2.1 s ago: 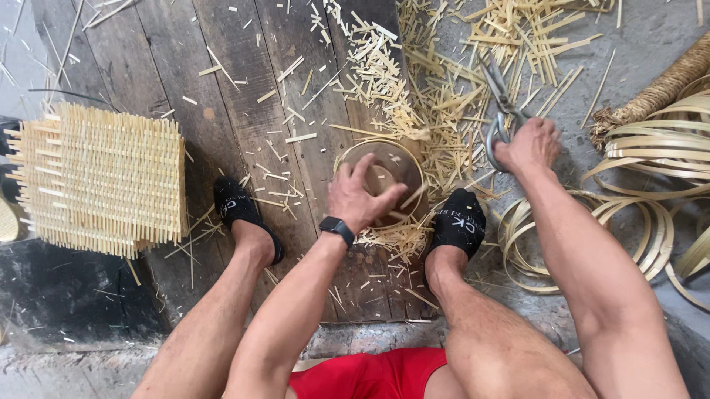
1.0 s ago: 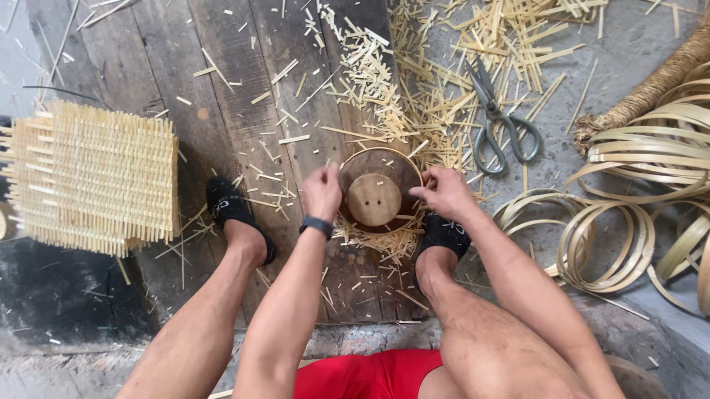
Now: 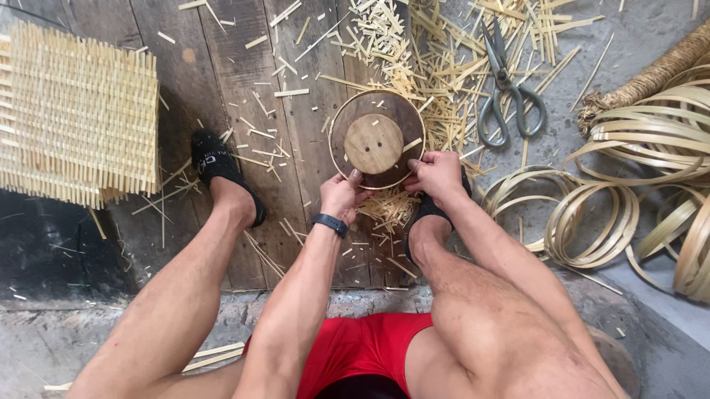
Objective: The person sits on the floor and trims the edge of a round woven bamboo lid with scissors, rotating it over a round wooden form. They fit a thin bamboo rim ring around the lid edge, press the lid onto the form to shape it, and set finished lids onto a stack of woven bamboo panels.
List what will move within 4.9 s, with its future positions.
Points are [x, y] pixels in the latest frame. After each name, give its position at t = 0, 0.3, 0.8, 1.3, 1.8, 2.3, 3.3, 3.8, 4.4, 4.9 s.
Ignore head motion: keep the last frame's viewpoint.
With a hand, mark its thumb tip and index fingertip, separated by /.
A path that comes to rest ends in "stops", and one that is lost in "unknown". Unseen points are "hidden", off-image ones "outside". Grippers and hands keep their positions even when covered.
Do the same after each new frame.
round wooden form with knob: [376, 140] [377, 133] [398, 152] [450, 140] [433, 134] [355, 120] hidden hidden hidden hidden
round woven bamboo lid: [377, 139] [366, 122] [353, 138] [344, 152] hidden hidden hidden hidden hidden hidden
woven bamboo panel / lid body: [80, 111] [80, 111] [80, 111] [80, 111] [80, 111] [80, 111] [341, 122] [349, 138] stops
thin bamboo rim ring: hidden hidden hidden hidden hidden hidden hidden hidden [588, 229] [570, 204]
thin bamboo rim ring: hidden hidden hidden hidden hidden hidden hidden hidden [592, 230] [571, 207]
left hand: [358, 168]/[362, 168] [349, 161]/[348, 145] [319, 108]/[327, 133] [302, 152]/[308, 156] [351, 123]/[357, 135] [252, 102]/[226, 80] [321, 139]/[297, 119] [305, 150]/[292, 133] [225, 135]/[203, 128] [231, 124]/[212, 111]
right hand: [409, 161]/[408, 168] [412, 145]/[403, 139] [419, 167]/[405, 137] [479, 157]/[454, 136] [462, 149]/[436, 126] [394, 134]/[391, 135] [395, 130]/[402, 120] [432, 149]/[449, 134] [543, 235]/[549, 238] [523, 238]/[519, 235]

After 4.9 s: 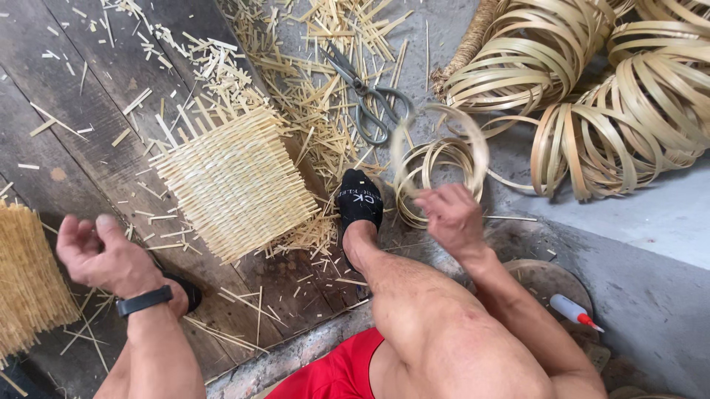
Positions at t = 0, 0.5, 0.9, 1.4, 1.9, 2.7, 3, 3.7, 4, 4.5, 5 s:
thin bamboo rim ring: [439, 155] [351, 150] [372, 162] [398, 172] [342, 141] [299, 200] [281, 189] [256, 172] [232, 165] [251, 163] [249, 164]
thin bamboo rim ring: [442, 157] [362, 148] [380, 162] [403, 149] [371, 85] [375, 87] stops
left hand: [112, 211]/[86, 207] [280, 125]/[301, 122] [308, 134]/[330, 134] [352, 162]/[339, 144] [293, 162]/[285, 142] [190, 173]/[241, 176] [204, 147]/[208, 178] [156, 140]/[169, 174] [144, 161]/[152, 163] [204, 182]/[196, 170] [203, 179]/[196, 177]
right hand: [419, 200]/[416, 198] [374, 218]/[370, 206] [380, 147]/[397, 109] [417, 83]/[414, 79] [419, 67]/[386, 86] [315, 114]/[308, 145] [305, 106]/[319, 146] [302, 97]/[322, 132] [287, 122]/[288, 108] [282, 131]/[279, 119] [283, 134]/[281, 125]

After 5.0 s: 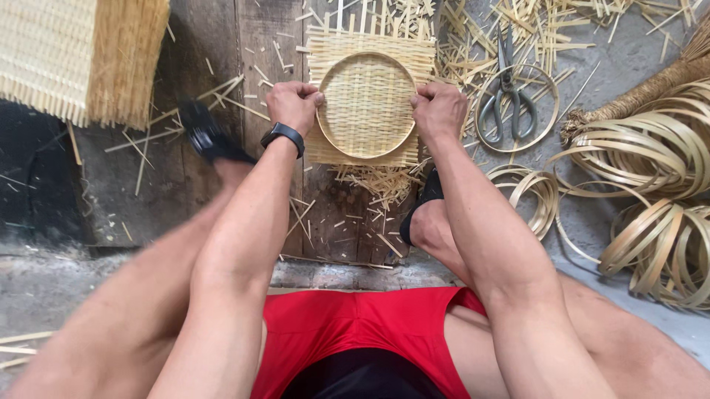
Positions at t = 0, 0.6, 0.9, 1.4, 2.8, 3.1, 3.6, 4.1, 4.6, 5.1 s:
metal scissors: [507, 84] [507, 84] [507, 84] [507, 84] [507, 84] [507, 84] [507, 84] [507, 84] [506, 108] [454, 127]
round wooden form with knob: hidden hidden hidden hidden hidden [362, 117] [367, 120] [371, 123] [380, 116] [381, 114]
woven bamboo panel / lid body: [368, 98] [368, 98] [368, 98] [379, 87] [411, 88] [374, 116] [375, 111] [382, 114] [389, 106] [389, 104]
thin bamboo rim ring: [517, 107] [517, 107] [517, 107] [517, 107] [517, 107] [517, 107] [518, 109] [586, 65] [584, 45] [584, 45]
left hand: [319, 94]/[314, 88] [324, 96]/[319, 93] [323, 97]/[316, 92] [378, 62]/[379, 52] [386, 110]/[381, 86] [350, 170]/[354, 157] [394, 129]/[365, 84] [391, 152]/[400, 99] [397, 147]/[388, 91] [397, 144]/[393, 87]
right hand: [415, 98]/[418, 89] [418, 99]/[423, 90] [417, 100]/[424, 91] [354, 156]/[349, 104] [528, 151]/[532, 135] [478, 143]/[481, 139] [480, 156]/[482, 147] [528, 114]/[532, 110] [483, 151]/[489, 138] [429, 154]/[435, 169]

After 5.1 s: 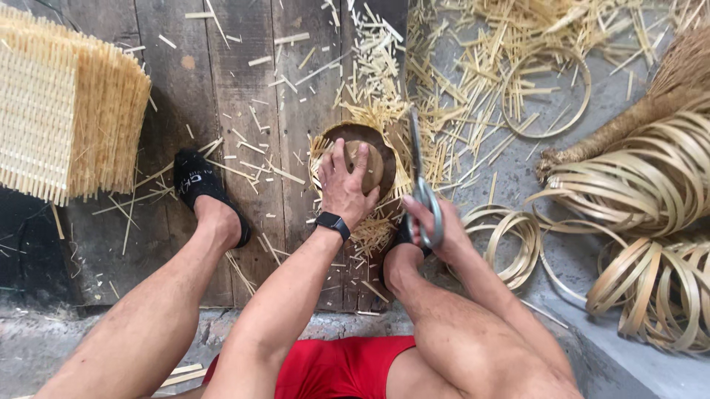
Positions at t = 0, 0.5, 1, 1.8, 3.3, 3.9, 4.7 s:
metal scissors: [422, 183] [424, 168] [417, 153] [428, 160] [412, 147] [428, 155] [436, 159]
left hand: [375, 191]/[365, 141] [384, 193]/[377, 147] [373, 203]/[381, 158] [384, 188]/[342, 147] [361, 204]/[375, 157] [366, 199]/[370, 143] [369, 200]/[368, 145]
right hand: [404, 202]/[413, 214] [438, 186]/[455, 179] [441, 166]/[450, 157] [438, 173]/[457, 165] [439, 161]/[448, 153] [442, 164]/[455, 156] [445, 159]/[454, 163]

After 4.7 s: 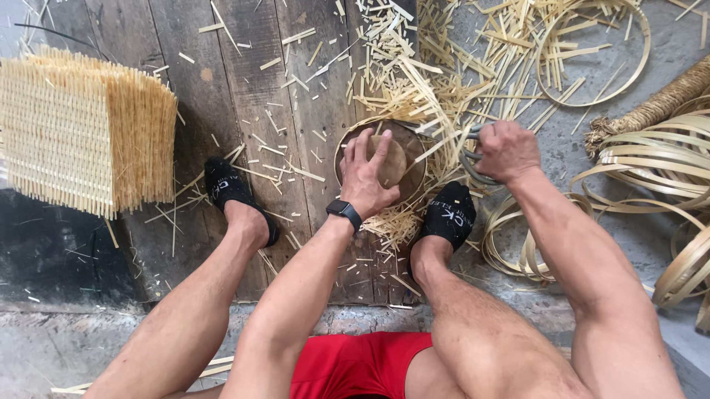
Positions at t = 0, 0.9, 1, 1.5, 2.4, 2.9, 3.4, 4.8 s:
metal scissors: [466, 140] [447, 133] [447, 134] [479, 112] [435, 139] [480, 113] [489, 104] [489, 104]
round wooden form with knob: [382, 162] [374, 160] [374, 160] [376, 162] [373, 167] [373, 169] [382, 185] [381, 182]
woven bamboo panel / lid body: [382, 161] [374, 160] [373, 160] [375, 162] [372, 167] [372, 169] [382, 182] [380, 182]
left hand: [395, 190]/[389, 132] [404, 185]/[381, 131] [401, 184]/[383, 130] [392, 193]/[400, 142] [386, 203]/[387, 146] [380, 209]/[391, 155] [381, 134]/[376, 134] [344, 163]/[338, 162]
right hand: [478, 138]/[490, 141] [472, 140]/[485, 136] [465, 145]/[482, 134] [481, 132]/[500, 139] [454, 155]/[472, 138] [490, 139]/[512, 132] [420, 173]/[427, 165] [416, 174]/[422, 166]

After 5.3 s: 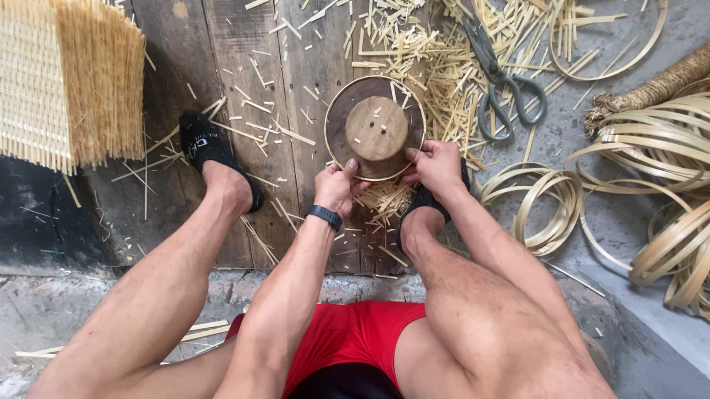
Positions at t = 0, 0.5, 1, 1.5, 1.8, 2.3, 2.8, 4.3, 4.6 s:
round wooden form with knob: [375, 127] [393, 121] [407, 143] [429, 135] [397, 117] [356, 101] [356, 101] hidden hidden
woven bamboo panel / lid body: [375, 127] [380, 115] [313, 106] outside hidden hidden hidden hidden hidden
thin bamboo rim ring: [608, 24] [608, 24] [608, 24] [608, 24] [608, 24] [608, 24] [608, 24] [606, 42] [593, 52]
square woven bamboo panel: [29, 80] [29, 80] [29, 80] [29, 80] [29, 80] [29, 80] outside [347, 119] [347, 119]
left hand: [353, 160]/[357, 160] [375, 137]/[364, 113] [260, 107]/[284, 108] [277, 56]/[280, 57] [353, 96]/[363, 104] [127, 57]/[51, 16] outside [263, 111]/[225, 97] [273, 57]/[274, 52]
right hand: [407, 151]/[405, 154] [379, 147]/[414, 118] [422, 169]/[418, 125] [447, 155]/[441, 124] [431, 119]/[404, 113] [411, 130]/[407, 133] [415, 125]/[407, 130] [562, 87]/[563, 87] [543, 90]/[531, 90]

